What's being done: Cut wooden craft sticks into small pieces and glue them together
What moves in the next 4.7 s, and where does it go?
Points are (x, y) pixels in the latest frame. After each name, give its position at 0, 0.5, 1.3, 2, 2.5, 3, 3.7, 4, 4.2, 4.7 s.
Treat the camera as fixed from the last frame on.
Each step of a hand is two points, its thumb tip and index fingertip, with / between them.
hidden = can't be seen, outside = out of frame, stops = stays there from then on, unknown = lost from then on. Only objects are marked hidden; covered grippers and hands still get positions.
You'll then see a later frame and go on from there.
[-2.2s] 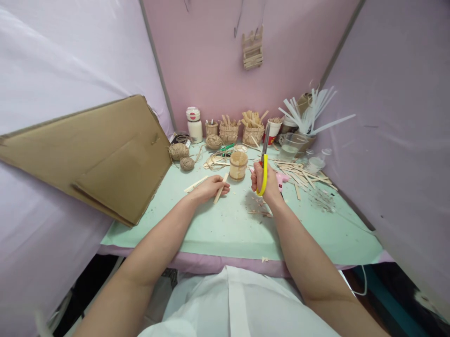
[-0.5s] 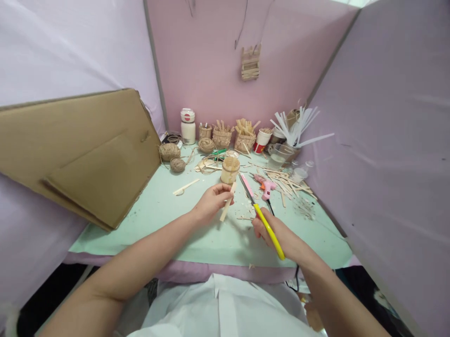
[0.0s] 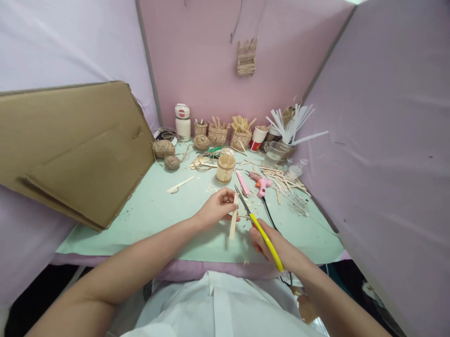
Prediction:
yellow-handled scissors: (256, 223) (254, 224) (254, 225) (254, 226) (259, 229) (262, 232) (265, 235) (265, 237) (264, 237) (267, 245)
flat wooden craft stick: (234, 216) (235, 218) (239, 219) (238, 220) (233, 221) (229, 220) (226, 219) (224, 220) (224, 221) (216, 222)
left hand: (241, 206)/(237, 199) (241, 207)/(237, 202) (243, 209)/(237, 203) (243, 209)/(238, 204) (243, 212)/(240, 205) (242, 214)/(242, 207) (240, 216)/(243, 210) (237, 217)/(242, 212) (237, 217)/(241, 212) (231, 223)/(236, 224)
right hand: (247, 228)/(256, 238) (245, 230)/(255, 238) (243, 231)/(253, 238) (247, 229)/(251, 241) (252, 233)/(257, 246) (256, 237)/(263, 251) (260, 241)/(268, 257) (260, 243)/(266, 258) (260, 244)/(266, 259) (264, 251)/(274, 269)

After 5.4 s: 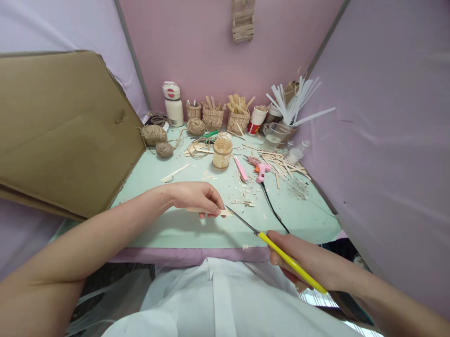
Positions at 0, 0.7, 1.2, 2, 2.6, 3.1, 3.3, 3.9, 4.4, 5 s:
yellow-handled scissors: (267, 240) (270, 221) (269, 213) (259, 207) (255, 212) stops
flat wooden craft stick: (210, 212) (216, 202) (227, 199) (224, 198) (224, 204) (224, 207) (224, 208) (224, 208) (224, 209) (227, 211)
left hand: (221, 215)/(223, 218) (231, 201)/(233, 200) (240, 192)/(239, 185) (233, 184)/(236, 185) (237, 189)/(237, 188) (238, 192)/(237, 192) stops
right hand: (268, 237)/(276, 264) (266, 232)/(273, 244) (265, 220)/(266, 231) (252, 212)/(254, 224) (248, 220)/(254, 229) (247, 221)/(253, 230) (248, 220)/(254, 231) (250, 220)/(255, 234) stops

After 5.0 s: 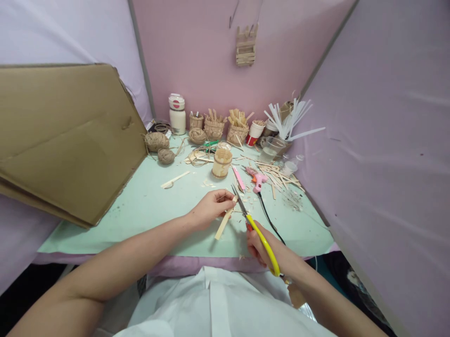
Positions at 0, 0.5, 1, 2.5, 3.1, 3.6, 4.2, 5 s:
yellow-handled scissors: (252, 223) (253, 223) (255, 226) (263, 241) (267, 229) (263, 217) (256, 187) (260, 186)
flat wooden craft stick: (226, 219) (227, 219) (223, 220) (214, 220) (217, 219) (222, 207) (225, 215) (228, 215)
left hand: (239, 203)/(236, 204) (240, 204)/(237, 204) (240, 206)/(238, 206) (238, 217)/(238, 219) (235, 213)/(235, 213) (235, 196)/(231, 195) (236, 203)/(232, 201) (236, 200)/(234, 208)
right hand: (248, 228)/(250, 244) (248, 228)/(249, 245) (251, 232)/(251, 246) (262, 250)/(271, 267) (265, 238)/(272, 255) (260, 223)/(260, 241) (234, 196)/(246, 193) (237, 195)/(248, 190)

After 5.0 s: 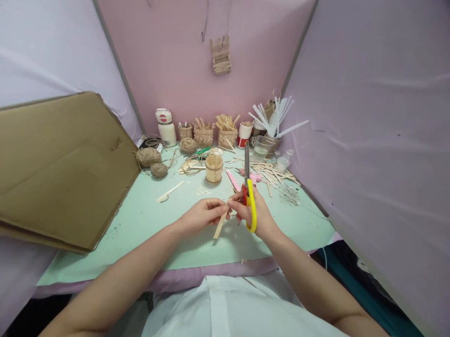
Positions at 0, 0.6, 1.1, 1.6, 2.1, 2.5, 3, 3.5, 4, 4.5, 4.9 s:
yellow-handled scissors: (250, 187) (251, 193) (251, 191) (249, 202) (244, 214) (241, 214) (239, 216) (237, 218) (226, 215) (224, 215) (223, 215)
flat wooden craft stick: (222, 221) (222, 220) (225, 230) (222, 221) (220, 216) (218, 214) (218, 215) (219, 216) (211, 217) stops
left hand: (228, 205)/(229, 213) (229, 209)/(230, 211) (232, 212)/(232, 218) (227, 204)/(227, 207) (222, 201)/(222, 200) (220, 198)/(220, 198) (220, 198)/(219, 202) (220, 198)/(219, 202) (212, 199)/(211, 203) (209, 199)/(208, 202) (208, 199)/(207, 204)
right hand: (228, 200)/(239, 193) (233, 205)/(243, 202) (230, 202)/(242, 196) (237, 213)/(243, 214) (235, 227)/(247, 224) (233, 225)/(244, 227) (231, 227)/(243, 229) (231, 229)/(243, 231) (219, 224)/(232, 231) (217, 223)/(230, 231) (216, 225)/(230, 234)

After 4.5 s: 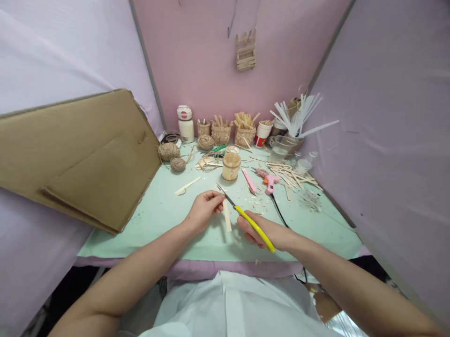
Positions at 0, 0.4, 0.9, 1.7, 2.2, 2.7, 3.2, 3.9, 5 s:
yellow-handled scissors: (242, 213) (240, 212) (240, 212) (240, 213) (245, 206) (271, 162) (264, 167) (244, 176) (261, 218)
flat wooden craft stick: (226, 213) (224, 212) (224, 213) (223, 214) (219, 212) (211, 184) (213, 192) (217, 207) (229, 211)
left hand: (227, 195)/(225, 199) (226, 195)/(224, 200) (225, 196)/(224, 200) (226, 198)/(225, 203) (220, 195)/(218, 200) (223, 190)/(220, 191) (217, 189)/(212, 187) (230, 210)/(234, 210) (238, 201)/(235, 199)
right hand: (235, 220)/(247, 229) (234, 221)/(246, 232) (233, 221)/(246, 232) (234, 222)/(249, 236) (238, 209)/(254, 232) (270, 156)/(257, 170) (257, 164)/(251, 177) (225, 191)/(231, 187) (255, 226)/(259, 234)

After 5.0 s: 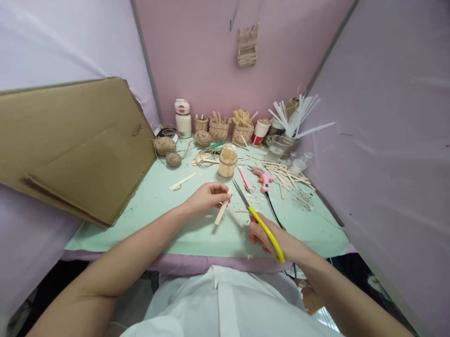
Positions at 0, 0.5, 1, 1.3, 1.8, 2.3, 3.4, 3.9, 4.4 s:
yellow-handled scissors: (255, 215) (250, 217) (250, 216) (250, 217) (255, 220) (261, 227) (263, 189) (259, 188) (268, 217)
flat wooden craft stick: (224, 207) (224, 209) (225, 211) (225, 212) (222, 209) (216, 208) (225, 204) (223, 213) (236, 198)
left hand: (233, 197)/(230, 196) (234, 199)/(232, 198) (235, 199)/(233, 198) (236, 201)/(233, 200) (236, 201)/(234, 201) (235, 205)/(232, 208) (237, 200)/(234, 204) (236, 205)/(235, 207) (246, 187)/(245, 188)
right hand: (248, 223)/(252, 230) (242, 223)/(250, 232) (243, 224)/(250, 232) (243, 225)/(250, 233) (249, 226)/(256, 235) (257, 235)/(269, 244) (241, 200)/(250, 195) (240, 198)/(247, 199) (259, 223)/(265, 229)

